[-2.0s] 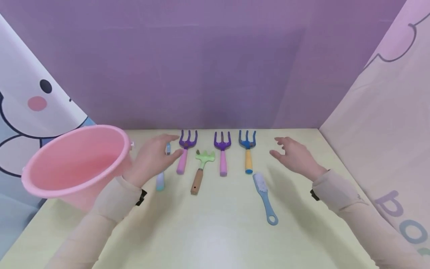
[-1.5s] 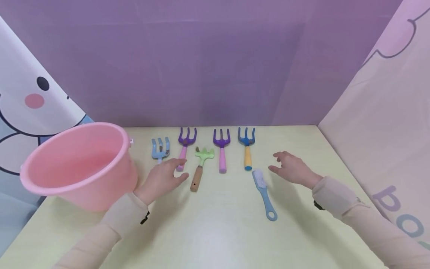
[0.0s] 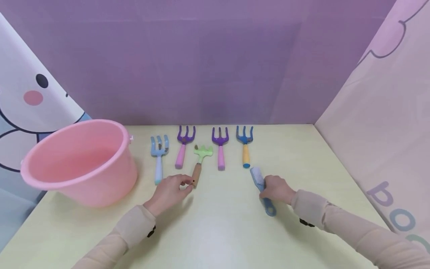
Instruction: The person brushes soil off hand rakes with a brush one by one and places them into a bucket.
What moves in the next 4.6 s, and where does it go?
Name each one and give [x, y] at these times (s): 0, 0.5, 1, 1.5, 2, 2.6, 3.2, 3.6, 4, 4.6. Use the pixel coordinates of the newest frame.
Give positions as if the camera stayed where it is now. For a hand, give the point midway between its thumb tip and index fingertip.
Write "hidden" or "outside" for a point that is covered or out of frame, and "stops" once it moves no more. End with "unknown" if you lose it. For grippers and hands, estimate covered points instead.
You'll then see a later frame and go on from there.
blue scrubbing brush: [261, 189] [258, 187] [258, 183] [255, 176] [256, 171] [254, 173] [255, 169] [256, 167] [254, 163] [244, 158]
light blue hand rake: [159, 158] [159, 158] [159, 158] [159, 158] [159, 158] [162, 157] [161, 157] [162, 155] [165, 153] [183, 151]
left hand: [192, 185] [188, 181] [187, 181] [187, 181] [177, 176] [162, 165] [160, 167] [159, 164] [161, 159] [180, 159]
right hand: [262, 193] [260, 193] [259, 191] [254, 182] [254, 174] [252, 175] [253, 172] [254, 169] [252, 166] [243, 162]

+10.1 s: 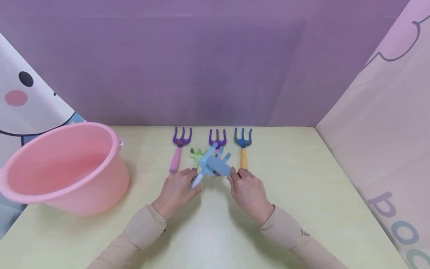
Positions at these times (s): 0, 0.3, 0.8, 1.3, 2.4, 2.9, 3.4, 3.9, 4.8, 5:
blue scrubbing brush: [227, 171] [232, 162] [230, 165] [224, 173] [228, 168] [229, 165] [233, 164] [232, 164] [236, 169] [234, 171]
right hand: [229, 174] [234, 166] [232, 169] [227, 175] [230, 172] [232, 168] [235, 167] [235, 166] [237, 172] [236, 175]

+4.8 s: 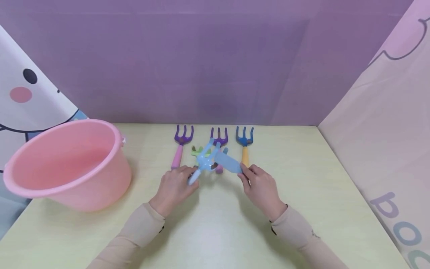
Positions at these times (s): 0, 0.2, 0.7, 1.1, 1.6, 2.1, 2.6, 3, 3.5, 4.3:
blue scrubbing brush: [236, 167] [235, 170] [236, 169] [238, 168] [232, 171] [229, 175] [232, 171] [233, 169] [235, 167] [254, 156]
right hand: [238, 171] [237, 174] [239, 171] [241, 171] [234, 175] [230, 178] [233, 173] [234, 172] [236, 171] [256, 161]

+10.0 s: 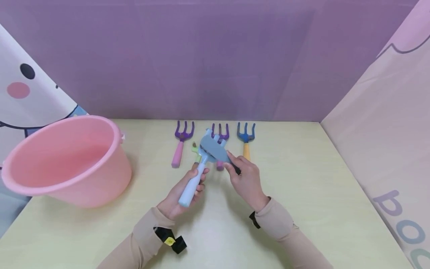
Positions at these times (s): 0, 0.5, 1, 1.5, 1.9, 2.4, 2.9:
blue scrubbing brush: [222, 155] [231, 154] [226, 163] [237, 158] [247, 155] [250, 158] [250, 159]
light blue hand rake: [201, 166] [200, 166] [194, 163] [192, 163] [187, 157] [184, 152] [184, 163]
left hand: [202, 170] [199, 170] [195, 167] [192, 167] [189, 161] [184, 159] [180, 170]
right hand: [224, 159] [230, 158] [229, 168] [238, 163] [249, 161] [252, 163] [252, 164]

